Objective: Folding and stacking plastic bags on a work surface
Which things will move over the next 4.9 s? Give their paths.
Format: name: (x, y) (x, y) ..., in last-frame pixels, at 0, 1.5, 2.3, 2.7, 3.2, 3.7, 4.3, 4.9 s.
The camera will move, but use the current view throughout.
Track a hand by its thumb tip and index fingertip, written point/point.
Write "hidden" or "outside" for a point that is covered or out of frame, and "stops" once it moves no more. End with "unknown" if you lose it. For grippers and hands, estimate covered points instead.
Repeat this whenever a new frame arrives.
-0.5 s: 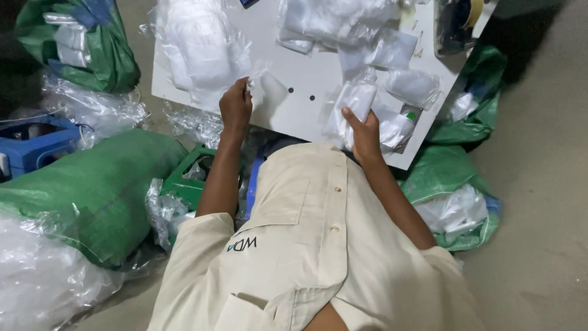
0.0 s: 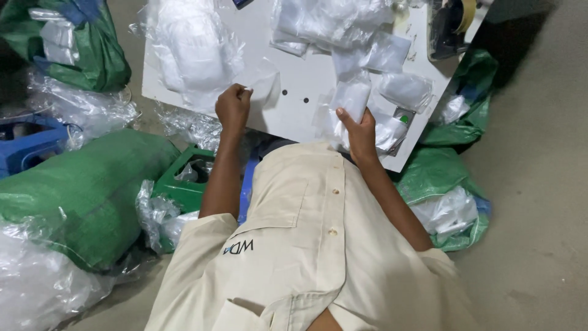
folded white plastic bag bundle: (350, 103) (328, 100) (356, 103) (350, 108) (356, 99) (346, 124) (328, 104) (343, 99)
clear plastic sleeve: (260, 87) (314, 79) hidden hidden hidden hidden hidden hidden
small stack of white plastic bags: (389, 134) (389, 134) (389, 134) (374, 122) hidden hidden hidden hidden
left hand: (248, 91)/(243, 89) (326, 86)/(325, 88) (322, 98)/(321, 98) (330, 139)/(323, 131) (347, 108)/(333, 112) (332, 136)/(310, 148) (330, 102)/(332, 108) (214, 87)/(211, 94)
right hand: (335, 106)/(346, 108) (330, 99)/(327, 103) (389, 65)/(394, 55) (355, 127)/(378, 99) (345, 115)/(357, 101) (355, 138)/(362, 123) (321, 110)/(332, 102) (335, 104)/(344, 95)

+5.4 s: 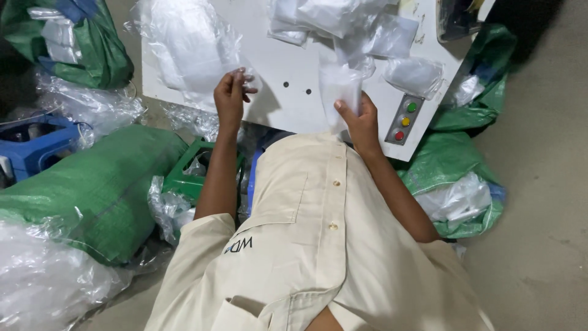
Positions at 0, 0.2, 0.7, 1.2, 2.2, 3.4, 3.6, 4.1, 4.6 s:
folded white plastic bag bundle: (343, 95) (314, 103) (320, 89) (338, 95) (321, 95) (311, 92) (318, 98) (324, 101) (325, 89)
clear plastic sleeve: (241, 81) (286, 84) (314, 76) (322, 89) (318, 93) (309, 90) (317, 96) (324, 98) (325, 85)
left hand: (243, 75)/(245, 78) (291, 93)/(285, 91) (300, 69)/(308, 78) (330, 83)/(330, 84) (312, 107)/(317, 86) (310, 100)/(295, 70) (312, 100)/(309, 94) (322, 100)/(311, 101) (319, 95)/(313, 92)
right hand: (335, 103)/(343, 95) (309, 109)/(316, 96) (321, 101)/(317, 85) (330, 98)/(336, 93) (323, 101)/(330, 97) (330, 99)/(324, 98) (333, 93)/(334, 89) (329, 99)/(337, 99) (319, 100)/(334, 92)

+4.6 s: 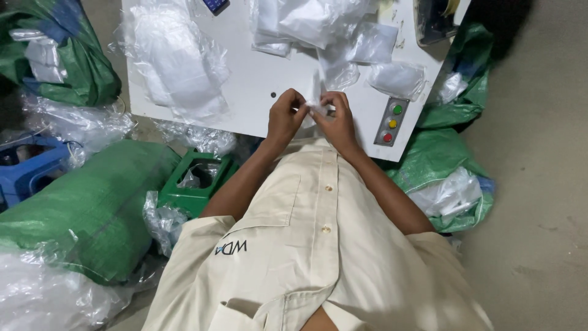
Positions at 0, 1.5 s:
left hand: (309, 105)/(303, 103) outside
right hand: (310, 110)/(323, 101) outside

